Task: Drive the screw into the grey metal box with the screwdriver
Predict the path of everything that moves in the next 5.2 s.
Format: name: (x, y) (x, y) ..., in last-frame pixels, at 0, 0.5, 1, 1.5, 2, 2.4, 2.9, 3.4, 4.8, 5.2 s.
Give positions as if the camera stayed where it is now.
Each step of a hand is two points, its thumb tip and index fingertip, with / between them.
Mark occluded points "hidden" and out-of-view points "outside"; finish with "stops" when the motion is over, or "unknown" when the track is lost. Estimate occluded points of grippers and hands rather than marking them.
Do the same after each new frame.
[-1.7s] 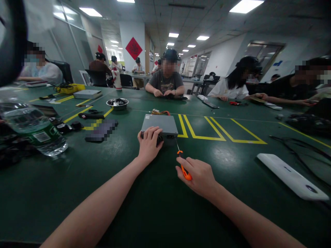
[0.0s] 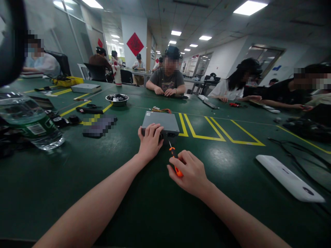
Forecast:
orange and black screwdriver: (174, 156) (173, 156) (170, 159) (175, 156) (174, 157) (175, 158) (175, 157) (175, 156) (185, 157) (185, 156)
right hand: (172, 165)/(170, 161) (171, 166)/(169, 163) (168, 170)/(166, 165) (176, 166)/(172, 162) (173, 167)/(171, 163) (176, 166)/(173, 163) (176, 165)/(172, 159) (175, 165)/(172, 159) (184, 163)/(182, 161) (184, 162)/(182, 159)

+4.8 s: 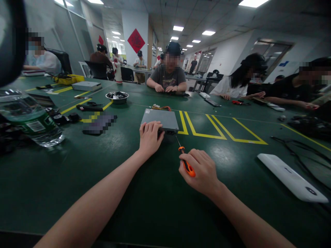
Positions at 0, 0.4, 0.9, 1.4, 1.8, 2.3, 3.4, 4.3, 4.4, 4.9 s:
right hand: (183, 161)/(180, 159) (182, 160)/(180, 157) (181, 163)/(179, 161) (182, 160)/(180, 157) (181, 160)/(183, 152) (183, 162)/(183, 152) (181, 162)/(181, 155) (181, 162)/(181, 155) (183, 162)/(182, 155) (183, 164)/(179, 160)

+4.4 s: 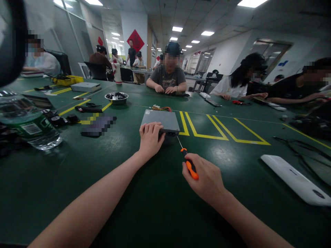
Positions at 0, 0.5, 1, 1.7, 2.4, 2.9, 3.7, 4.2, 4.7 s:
orange and black screwdriver: (186, 157) (184, 157) (184, 157) (185, 157) (176, 156) stops
right hand: (185, 165)/(184, 158) (185, 167)/(181, 163) (184, 166)/(181, 163) (185, 166)/(181, 162) (178, 166)/(173, 162) (175, 163)/(174, 156) (172, 166)/(172, 161) (172, 165)/(173, 157) (173, 164)/(174, 153)

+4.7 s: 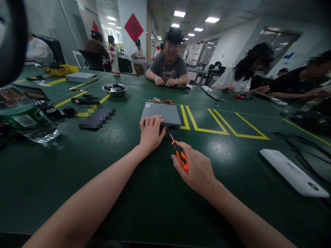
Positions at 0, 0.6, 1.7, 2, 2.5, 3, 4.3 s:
orange and black screwdriver: (177, 149) (176, 149) (176, 149) (180, 152) (188, 150) stops
right hand: (174, 158)/(175, 147) (178, 158)/(174, 155) (175, 159)/(172, 156) (179, 162)/(176, 158) (186, 158)/(184, 156) (189, 157)/(187, 155) (186, 158)/(185, 150)

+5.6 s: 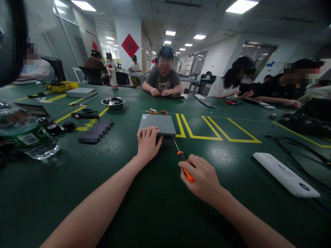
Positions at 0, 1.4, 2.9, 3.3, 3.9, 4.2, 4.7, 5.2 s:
orange and black screwdriver: (183, 159) (186, 157) (185, 157) (182, 158) (180, 159) (177, 160) (172, 159) (173, 157)
right hand: (184, 167)/(181, 165) (184, 164)/(184, 157) (183, 165)/(183, 155) (180, 168)/(179, 164) (178, 169)/(176, 165) (177, 172)/(174, 168) (173, 169)/(170, 166) (174, 166)/(171, 163)

